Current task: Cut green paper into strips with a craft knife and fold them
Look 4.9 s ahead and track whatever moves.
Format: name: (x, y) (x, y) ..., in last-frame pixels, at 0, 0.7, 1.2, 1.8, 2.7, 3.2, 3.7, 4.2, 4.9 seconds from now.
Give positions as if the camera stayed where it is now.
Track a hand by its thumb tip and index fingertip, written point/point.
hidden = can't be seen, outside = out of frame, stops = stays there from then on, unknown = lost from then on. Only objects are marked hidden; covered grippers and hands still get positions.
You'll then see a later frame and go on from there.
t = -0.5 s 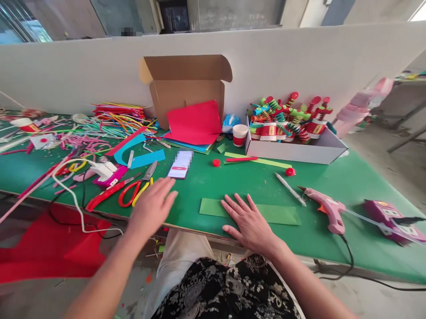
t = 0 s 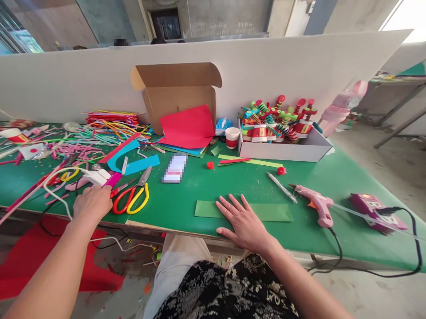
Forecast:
red craft knife: (114, 193) (151, 218) (182, 238) (185, 239) (172, 205) stops
right hand: (215, 231)/(215, 203) (207, 239)/(207, 209) (205, 234)/(201, 213) (264, 237)/(257, 215) (212, 196)/(213, 182) (205, 201)/(212, 182) stops

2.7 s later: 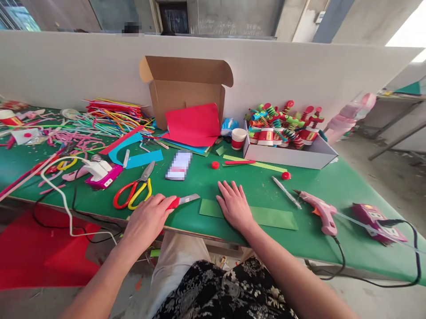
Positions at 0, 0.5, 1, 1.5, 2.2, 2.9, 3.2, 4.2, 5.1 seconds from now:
red craft knife: (175, 203) (177, 203) (178, 203) (179, 203) (179, 203) (182, 211) (183, 212) (187, 215) (189, 215)
left hand: (168, 206)/(176, 199) (171, 205)/(179, 199) (173, 206)/(181, 198) (172, 206)/(180, 197) (173, 206)/(181, 197) (174, 214)/(185, 205) (173, 213)/(185, 206) (179, 217)/(189, 209) (183, 217)/(193, 209)
right hand: (217, 197)/(218, 182) (209, 202)/(217, 183) stops

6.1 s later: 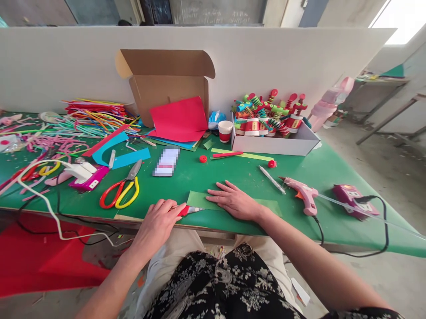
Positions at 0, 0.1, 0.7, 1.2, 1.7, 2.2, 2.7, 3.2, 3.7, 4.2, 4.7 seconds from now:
red craft knife: (184, 211) (188, 210) (188, 210) (188, 209) (193, 211) (196, 212) (191, 208) (192, 207) (194, 208) (196, 210) (204, 211)
folded green paper strip: (233, 205) (233, 205) (230, 205) (225, 204) (228, 205) (227, 205) (217, 201) stops
left hand: (178, 213)/(187, 205) (179, 213)/(188, 207) (180, 213)/(190, 205) (181, 211)/(190, 204) (185, 213)/(195, 205) (189, 214)/(199, 207) (185, 212)/(194, 204) (185, 209)/(194, 202) (187, 210)/(196, 203) (190, 211)/(199, 204) (195, 212)/(206, 206)
right hand: (218, 203)/(205, 198) (218, 204)/(205, 198) (213, 203)/(201, 197) (231, 206)/(217, 198) (230, 206)/(217, 198) (230, 206)/(217, 198) (220, 201)/(209, 193) (236, 207)/(223, 198) stops

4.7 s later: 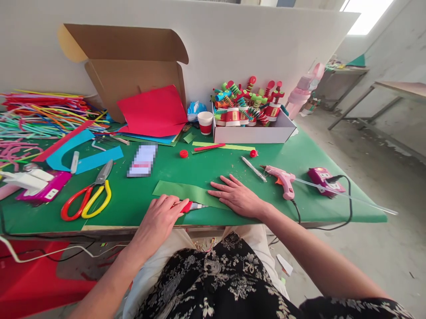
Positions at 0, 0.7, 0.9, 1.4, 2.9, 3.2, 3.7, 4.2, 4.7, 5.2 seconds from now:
red craft knife: (186, 207) (196, 209) (196, 211) (199, 211) (216, 214) (216, 216) (117, 192) (73, 190) (58, 202) (58, 202)
left hand: (177, 210)/(188, 202) (188, 212)/(197, 204) (190, 214)/(199, 205) (192, 213)/(201, 205) (208, 216)/(217, 209) (209, 218)/(218, 210) (121, 194)/(124, 182) (67, 189)/(66, 185) (175, 187)/(180, 183) (176, 180)/(180, 183)
right hand: (220, 199)/(207, 192) (219, 200)/(206, 193) (219, 199)/(207, 192) (237, 204)/(224, 197) unknown

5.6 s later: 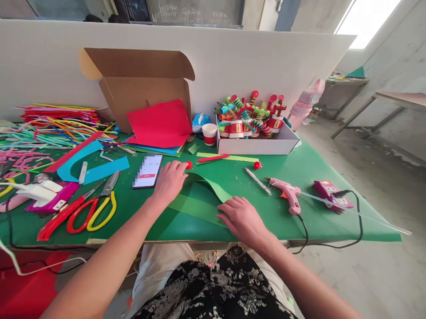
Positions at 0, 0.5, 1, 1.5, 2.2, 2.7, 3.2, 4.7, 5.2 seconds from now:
folded green paper strip: (200, 209) (198, 203) (204, 225) (207, 221) (208, 220) (207, 220) (205, 221) (209, 223) (209, 222)
left hand: (186, 174)/(190, 172) (184, 209)/(184, 209) (178, 231)/(189, 225) (169, 224)/(169, 230) (173, 217)/(165, 227) (172, 217)/(165, 227) (172, 218)/(165, 228) (170, 224)/(162, 230) (171, 222)/(163, 230)
right hand: (219, 213)/(219, 209) (210, 223)/(210, 199) (232, 226)/(221, 222) (245, 219)/(243, 224) (242, 213)/(250, 221) (243, 213)/(251, 221) (245, 215)/(250, 222) (251, 215)/(257, 225) (251, 215)/(257, 225)

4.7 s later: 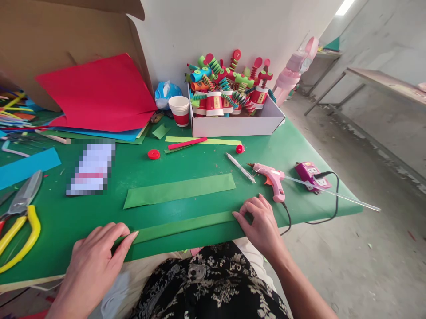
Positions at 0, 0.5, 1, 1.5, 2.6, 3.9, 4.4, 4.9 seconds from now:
left hand: (134, 235)/(125, 243) (134, 233)/(127, 243) (133, 229)/(129, 241) (134, 227)/(129, 239) (134, 234)/(178, 227) (136, 237)/(176, 231) (139, 236)/(177, 232) (149, 236)/(177, 229)
right hand: (234, 209)/(241, 219) (235, 209)/(241, 219) (234, 208)/(242, 219) (235, 208)/(242, 218) (234, 208)/(241, 218) (179, 277)/(177, 232) (203, 258)/(199, 222) (216, 260)/(219, 212)

